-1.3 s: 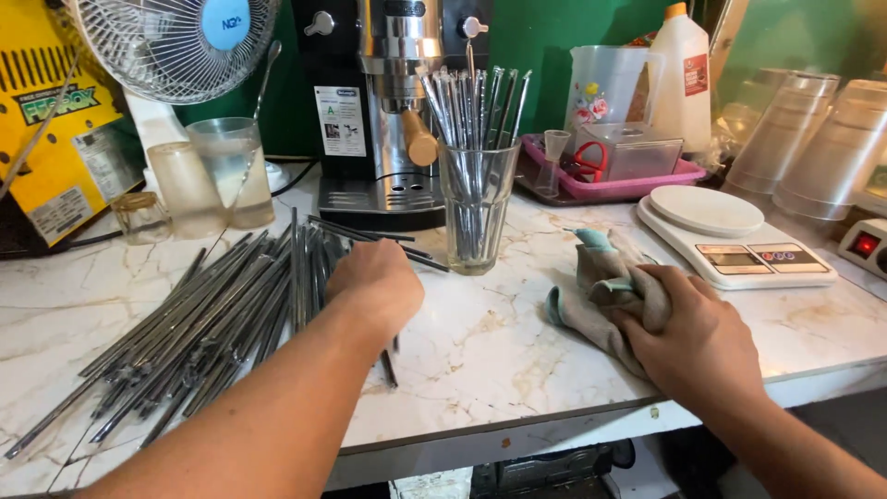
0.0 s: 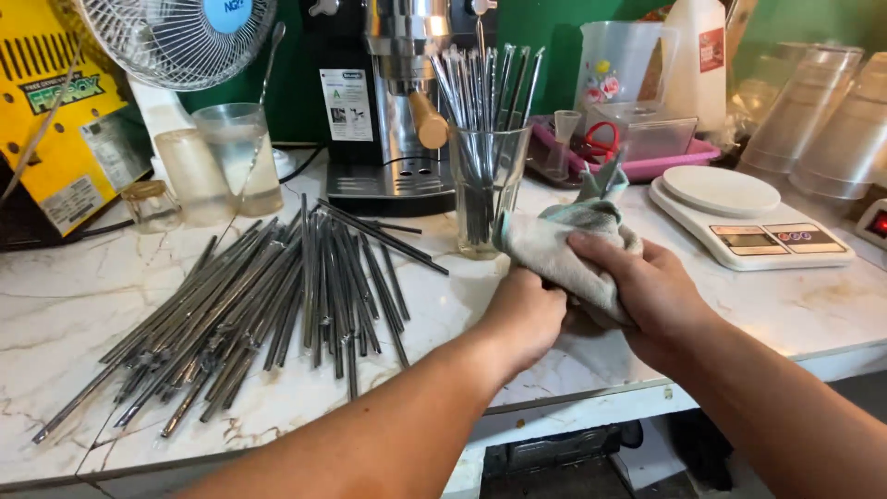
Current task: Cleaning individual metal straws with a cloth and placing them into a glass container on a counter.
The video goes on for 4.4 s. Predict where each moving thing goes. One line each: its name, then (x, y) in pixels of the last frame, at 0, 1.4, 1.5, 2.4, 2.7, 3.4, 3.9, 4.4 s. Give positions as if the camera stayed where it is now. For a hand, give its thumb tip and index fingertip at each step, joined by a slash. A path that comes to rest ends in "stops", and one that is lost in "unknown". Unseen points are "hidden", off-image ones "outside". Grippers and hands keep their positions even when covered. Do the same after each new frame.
grey cloth with teal trim: (568, 249) (582, 279) (588, 278) (582, 277) (563, 297) (728, 237) (599, 206) (580, 248)
metal straw: hidden (583, 360) (582, 361) (633, 366) (619, 372) (507, 198) (569, 269) (539, 187)
left hand: (564, 281)/(572, 276) (590, 323)/(576, 324) (601, 327)/(578, 324) (510, 261)/(517, 269) (516, 253)/(527, 250) (443, 236)/(447, 240) (547, 308)/(548, 297) (515, 257)/(525, 247)
right hand: (582, 239)/(572, 245) (596, 253)/(592, 266) (602, 249)/(605, 261) (601, 271)/(590, 275) (575, 289)/(564, 293) (745, 211)/(695, 212) (612, 179)/(594, 195) (586, 167)/(597, 156)

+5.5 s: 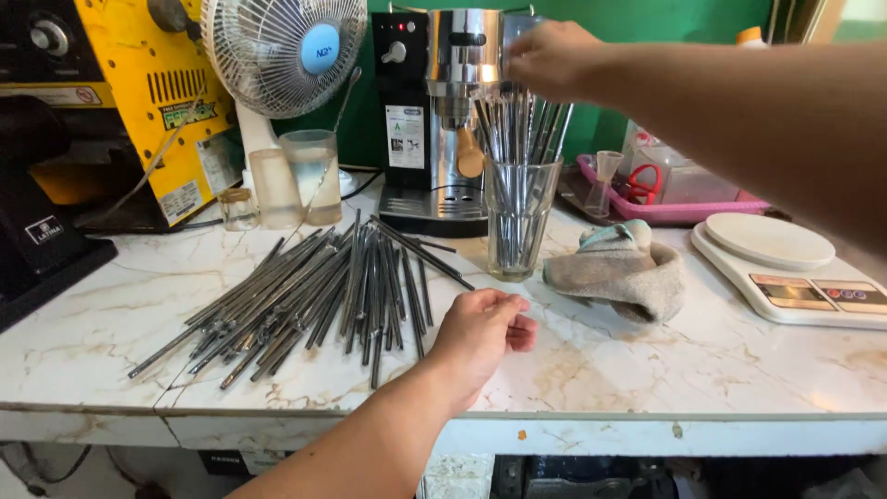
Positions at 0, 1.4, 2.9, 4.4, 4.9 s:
grey cloth with teal trim: (619, 272) (638, 279) (629, 239) (684, 277) (676, 307)
metal straw: hidden hidden (607, 277) (644, 333) (634, 231)
left hand: (514, 300)/(526, 312) (375, 246)/(373, 253) (600, 287)/(601, 305) (643, 194)/(629, 212) (632, 192)/(628, 204)
right hand: (505, 59)/(507, 33) (621, 295)/(661, 268) (627, 218)/(615, 231) (653, 274)/(656, 272) (651, 300)/(635, 306)

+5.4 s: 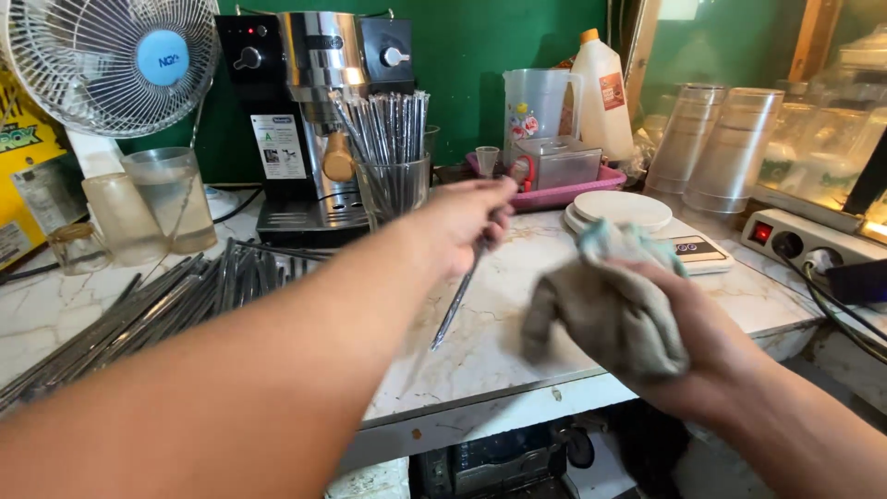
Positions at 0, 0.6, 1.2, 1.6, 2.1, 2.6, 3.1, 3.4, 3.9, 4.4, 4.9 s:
grey cloth with teal trim: (610, 302) (558, 195) (579, 216) (546, 239) (517, 274) (537, 340) (538, 231) (501, 250) (475, 270) stops
metal straw: (462, 284) (507, 247) (532, 266) (524, 286) (491, 192) (465, 193) (496, 303) (437, 253) (411, 196) (384, 136) hidden
left hand: (509, 185)/(508, 189) (481, 279)/(485, 299) (495, 298)/(508, 315) (503, 301)/(517, 320) (499, 233)/(518, 237) (470, 182)/(478, 198) (519, 281)/(514, 295) (436, 245)/(448, 256) (404, 198)/(422, 212) (302, 281)/(298, 278) (300, 290)/(301, 283)
right hand: (609, 259)/(590, 268) (563, 174)/(550, 180) (580, 188)/(564, 190) (552, 219)/(541, 228) (491, 270)/(494, 266) (541, 339)/(521, 328) (542, 202)/(532, 211) (510, 210)/(516, 228) (429, 128)/(423, 141) (377, 117)/(393, 112) (403, 132)/(408, 122)

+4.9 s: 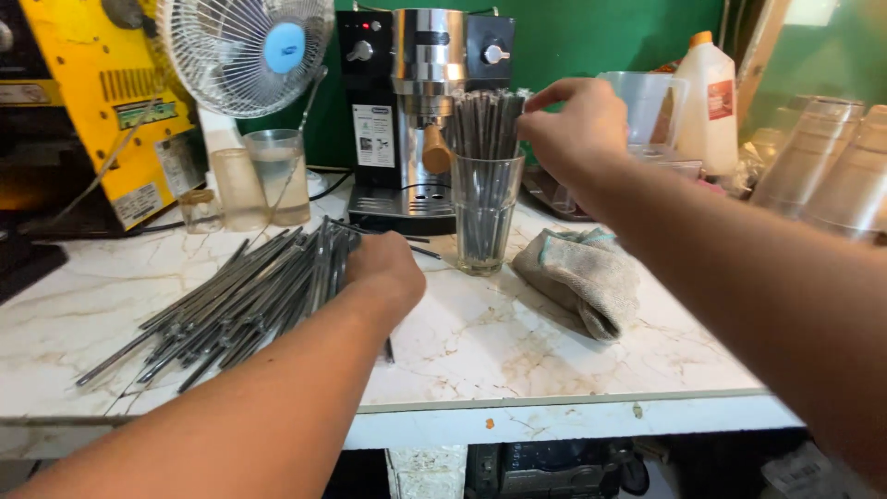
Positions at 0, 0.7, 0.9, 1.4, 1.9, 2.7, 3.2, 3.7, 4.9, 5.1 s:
grey cloth with teal trim: (577, 277) (567, 266) (568, 264) (633, 261) (623, 286) (674, 208) (609, 262) (731, 217) (689, 409) (799, 435)
metal straw: hidden hidden hidden (532, 284) (593, 196) (601, 258) (630, 166) (588, 219) (531, 279) (520, 330)
left hand: (396, 273)/(396, 267) (401, 257)/(399, 265) (422, 277)/(421, 295) (554, 332)/(529, 341) (587, 311)/(577, 294) (571, 290)/(569, 302) (571, 279)/(578, 292) (548, 279)/(559, 300) (520, 257)/(524, 272) (504, 252)/(513, 266)
right hand: (521, 128)/(525, 119) (560, 298)/(594, 249) (559, 295)/(595, 249) (645, 242)/(609, 251) (603, 250)/(579, 285) (673, 175)/(649, 178) (595, 228)/(581, 245) (737, 183)/(700, 181) (626, 366)/(600, 386) (656, 324)/(623, 336)

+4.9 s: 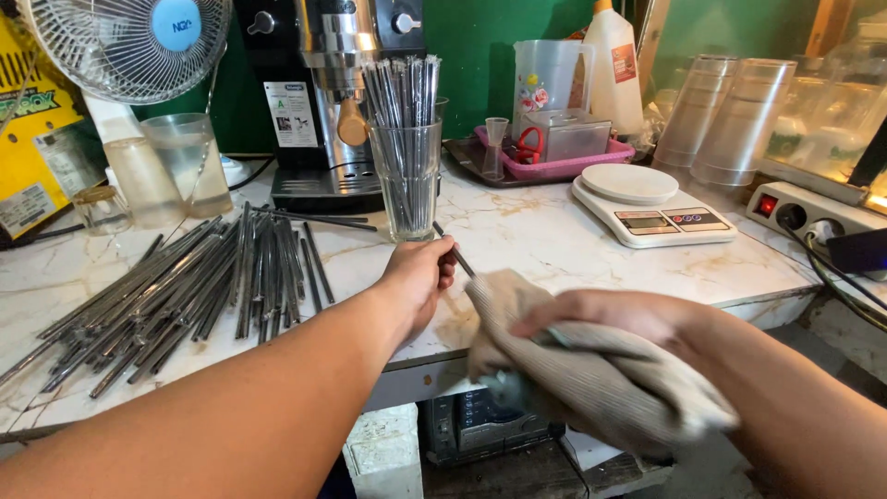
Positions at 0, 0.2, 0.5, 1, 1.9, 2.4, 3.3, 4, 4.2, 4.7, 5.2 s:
grey cloth with teal trim: (589, 363) (675, 372) (530, 282) (540, 246) (524, 250) (520, 252) (533, 245) (533, 255) (531, 254) (518, 261) (585, 200)
metal straw: (460, 259) (454, 310) (456, 327) (454, 319) (415, 98) hidden hidden hidden hidden hidden hidden
metal straw: hidden hidden hidden hidden hidden hidden (393, 246) (541, 194) (548, 184) (538, 170) (484, 164)
left hand: (447, 239)/(452, 253) (430, 236)/(441, 249) (489, 264)/(485, 279) (482, 260)/(483, 275) (423, 89)/(407, 94) (351, 107)/(320, 96) (406, 281)/(389, 297) (503, 257)/(503, 254) (502, 250)/(505, 258) (497, 245)/(511, 259) (467, 235)/(471, 253)
right hand: (539, 332)/(520, 354) (563, 289)/(538, 304) (528, 228)/(511, 251) (557, 207)/(557, 234) (522, 225)/(555, 245) (520, 227)/(552, 243) (536, 221)/(554, 237) (544, 216)/(534, 211) (566, 187)/(524, 203) (532, 180)/(513, 204) (618, 152)/(590, 162)

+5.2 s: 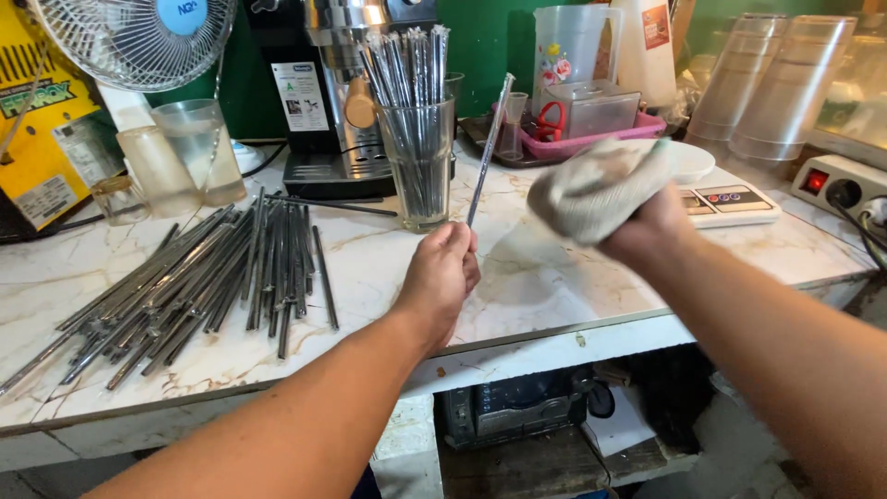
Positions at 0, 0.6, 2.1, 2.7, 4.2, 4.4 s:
grey cloth with teal trim: (603, 190) (603, 179) (573, 311) (579, 305) (557, 265) (550, 263)
metal straw: (489, 152) (509, 231) (550, 239) hidden (408, 59) (398, 72)
left hand: (471, 231)/(476, 251) (498, 243)/(498, 276) (552, 170)/(544, 170) outside/(552, 0) (396, 14)/(375, 26) (399, 85)/(379, 76)
right hand: (641, 135)/(609, 147) (609, 121)/(597, 132) (549, 219)/(540, 233) (563, 220)/(550, 231) (567, 194)/(584, 193) (567, 190)/(579, 190)

